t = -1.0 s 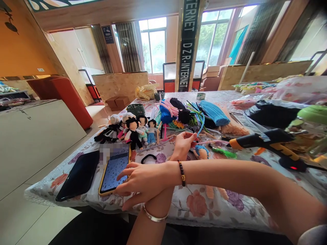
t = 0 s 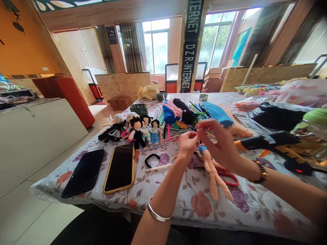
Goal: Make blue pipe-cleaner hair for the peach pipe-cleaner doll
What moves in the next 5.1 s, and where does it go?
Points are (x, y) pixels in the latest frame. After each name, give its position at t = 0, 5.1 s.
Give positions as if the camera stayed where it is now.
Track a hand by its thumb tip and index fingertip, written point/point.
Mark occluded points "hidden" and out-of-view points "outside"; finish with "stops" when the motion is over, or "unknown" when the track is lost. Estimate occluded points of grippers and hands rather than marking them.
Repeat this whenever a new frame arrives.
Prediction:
right hand: (200, 133)/(198, 132) (138, 176)/(133, 168)

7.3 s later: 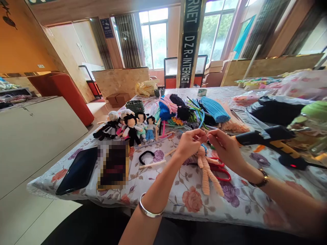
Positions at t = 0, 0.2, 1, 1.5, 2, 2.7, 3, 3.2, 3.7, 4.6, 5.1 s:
left hand: (208, 138)/(207, 141) (210, 141)/(210, 145) (211, 138)/(209, 141) (211, 138)/(210, 142) (209, 133)/(210, 136) (212, 134)/(210, 137) (211, 136)/(209, 137) (210, 133)/(208, 134) (209, 133)/(208, 135) (214, 138)/(205, 131) (209, 135)/(206, 137)

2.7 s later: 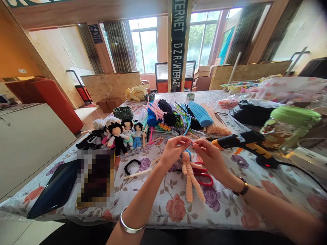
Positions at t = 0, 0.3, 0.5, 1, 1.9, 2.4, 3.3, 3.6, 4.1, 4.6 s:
left hand: (194, 142)/(193, 144) (194, 143)/(192, 144) (192, 140)/(191, 141) (192, 141)/(191, 142) (196, 146)/(188, 138) (192, 142)/(190, 144) (189, 141)/(190, 143) (184, 140)/(186, 142) (182, 139)/(183, 141) (182, 138)/(184, 140)
right hand: (194, 145)/(192, 148) (192, 145)/(192, 149) (194, 144)/(193, 147) (193, 144)/(191, 145) (192, 144)/(192, 145) (194, 143)/(191, 143) (194, 143)/(190, 142) (196, 145)/(193, 144) (200, 149)/(198, 148) (198, 138)/(194, 147)

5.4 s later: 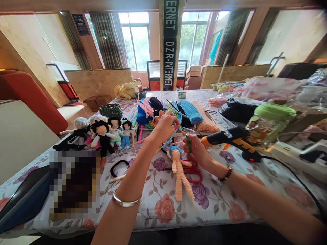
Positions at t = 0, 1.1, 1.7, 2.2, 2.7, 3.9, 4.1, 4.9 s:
right hand: (186, 134)/(188, 143) (183, 140)/(185, 145) (183, 140)/(186, 144) (183, 141)/(186, 144) (184, 140)/(186, 143) (182, 139)/(185, 143) (182, 139)/(186, 143) (185, 139)/(187, 142)

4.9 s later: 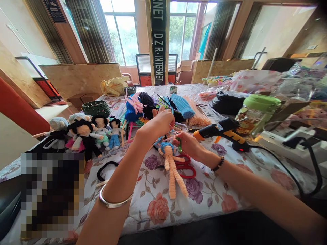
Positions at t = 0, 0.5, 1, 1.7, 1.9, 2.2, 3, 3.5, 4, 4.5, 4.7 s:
green lighter: (179, 144) (180, 142) (181, 142) (184, 144) (184, 144) (184, 144) (184, 144) (184, 144) (180, 142) (181, 136) (179, 138)
left hand: (169, 125)/(172, 128) (168, 124)/(170, 127) (168, 124)/(169, 126) (176, 125)/(176, 127) (176, 125)/(176, 127) (175, 124)/(176, 126) (175, 125)/(175, 129) (172, 122)/(173, 127) (166, 119)/(168, 125) stops
right hand: (176, 135)/(179, 138) (179, 131)/(180, 136) (178, 146)/(177, 132) (181, 125)/(176, 130) (179, 127)/(175, 131) (178, 128)/(175, 132) (178, 130)/(177, 133) (183, 126)/(178, 130) (180, 144)/(179, 143) (180, 126)/(178, 137) (179, 128)/(176, 140)

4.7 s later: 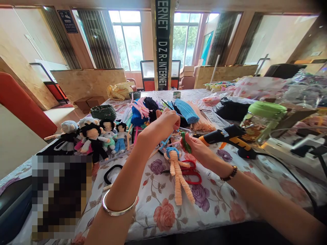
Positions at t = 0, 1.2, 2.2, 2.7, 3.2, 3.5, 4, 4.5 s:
right hand: (186, 133)/(182, 145) (185, 140)/(188, 142) (185, 141)/(190, 145) (185, 140)/(185, 147) (183, 142)/(187, 149) (183, 142)/(186, 147) stops

